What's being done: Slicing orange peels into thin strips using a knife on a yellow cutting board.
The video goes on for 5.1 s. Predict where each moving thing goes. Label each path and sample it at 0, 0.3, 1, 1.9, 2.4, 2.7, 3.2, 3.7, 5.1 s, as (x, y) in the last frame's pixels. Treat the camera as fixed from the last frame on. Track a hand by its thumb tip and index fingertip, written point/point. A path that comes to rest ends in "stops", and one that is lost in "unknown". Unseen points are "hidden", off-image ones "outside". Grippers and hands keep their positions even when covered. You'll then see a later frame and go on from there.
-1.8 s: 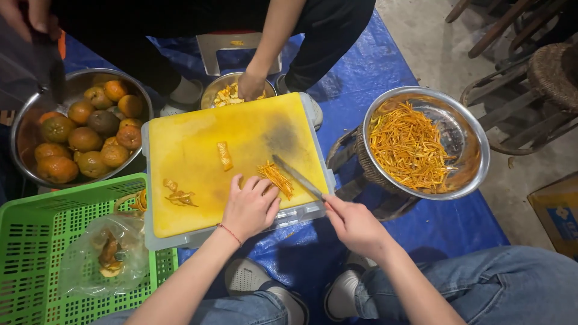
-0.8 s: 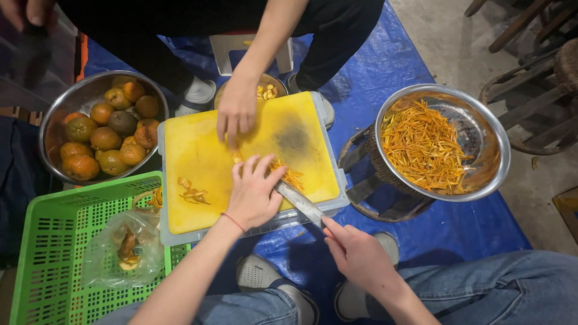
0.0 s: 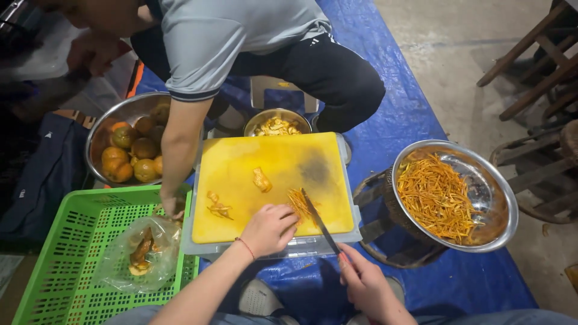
kitchen knife with red handle: (326, 233) (322, 233) (322, 242) (328, 231) (331, 233) (312, 237) (308, 237) (304, 229) (312, 239)
left hand: (296, 227)/(300, 221) (301, 232)/(305, 219) (292, 225)/(293, 221) (295, 216)/(300, 209) (291, 215)/(296, 202) (286, 223)/(289, 219) (289, 219)/(286, 222) stops
right hand: (341, 259)/(333, 244) (337, 261)/(328, 256) (340, 270)/(327, 253) (345, 261)/(332, 243) (348, 263)/(334, 244) (330, 267)/(320, 248) (323, 274)/(316, 252) (317, 256)/(309, 235) (325, 268)/(318, 249)

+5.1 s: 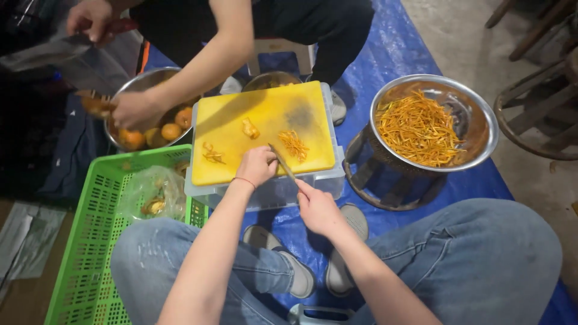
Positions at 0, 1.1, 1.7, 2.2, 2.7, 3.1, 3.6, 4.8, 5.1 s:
kitchen knife with red handle: (289, 172) (289, 169) (284, 166) (286, 169) (283, 166) (288, 173) (280, 164) (288, 175) (288, 176)
right hand: (301, 194)/(297, 182) (304, 193)/(298, 178) (297, 184)/(292, 174) (305, 193)/(297, 181) (296, 183)/(290, 172) (305, 195)/(297, 183) (297, 184)/(290, 175) (306, 197)/(299, 185) (306, 198)/(300, 187)

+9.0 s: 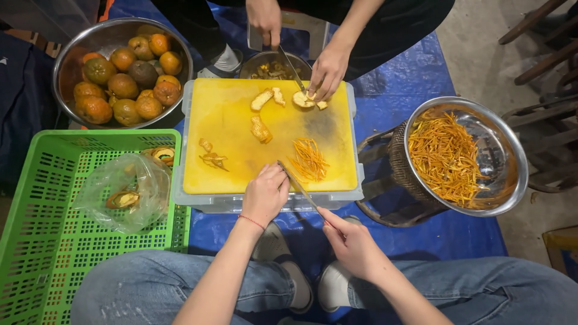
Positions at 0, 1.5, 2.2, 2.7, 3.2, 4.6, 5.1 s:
kitchen knife with red handle: (306, 196) (311, 197) (325, 186) (313, 190) (324, 184) (313, 191) (313, 189)
orange peel piece: (260, 130) (260, 130) (260, 130) (260, 130) (258, 130) (289, 167) hidden
left hand: (287, 177)/(289, 178) (287, 179)/(287, 181) (288, 179)/(290, 177) (283, 173)/(286, 173) (261, 142)/(262, 138) (293, 176)/(293, 181) (294, 176)/(296, 179)
right hand: (328, 227)/(318, 207) (328, 222)/(318, 204) (339, 206)/(331, 193) (330, 215)/(318, 196) (337, 206)/(329, 189) (331, 225)/(322, 203) (332, 224)/(324, 202)

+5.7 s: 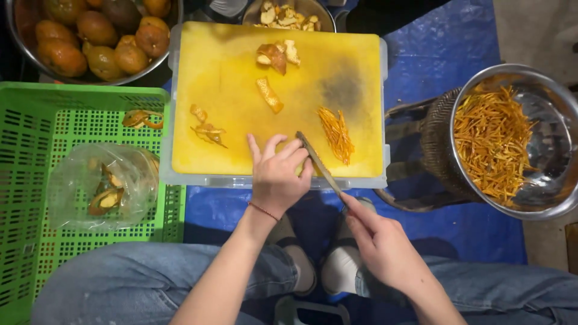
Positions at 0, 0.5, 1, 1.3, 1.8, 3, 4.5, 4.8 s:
kitchen knife with red handle: (328, 176) (330, 174) (335, 181) (334, 182) (323, 168) (317, 161) (333, 169) (328, 178)
right hand: (352, 221)/(339, 195) (349, 217)/(344, 192) (359, 224)/(348, 200) (359, 226)/(348, 200) (342, 200)/(334, 179) (338, 197)/(330, 176) (352, 210)/(346, 186) (352, 220)/(341, 196)

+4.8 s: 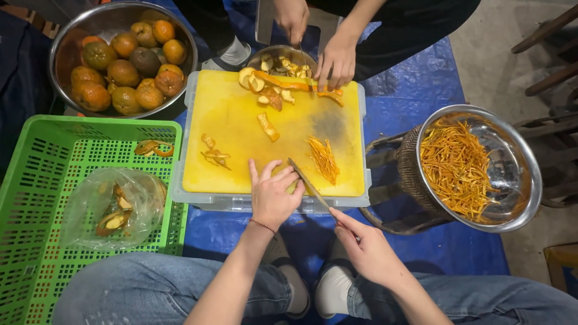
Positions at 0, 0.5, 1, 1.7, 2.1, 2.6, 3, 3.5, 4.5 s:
kitchen knife with red handle: (317, 194) (309, 185) (318, 197) (317, 193) (320, 199) (315, 197) (316, 193) (321, 202) (319, 183)
right hand: (339, 229)/(329, 210) (328, 217)/(321, 198) (339, 232)/(330, 213) (332, 229)/(326, 205) (341, 235)/(332, 216) (336, 232)/(326, 212) (333, 227)/(326, 205) (344, 238)/(333, 219) (340, 214)/(332, 196)

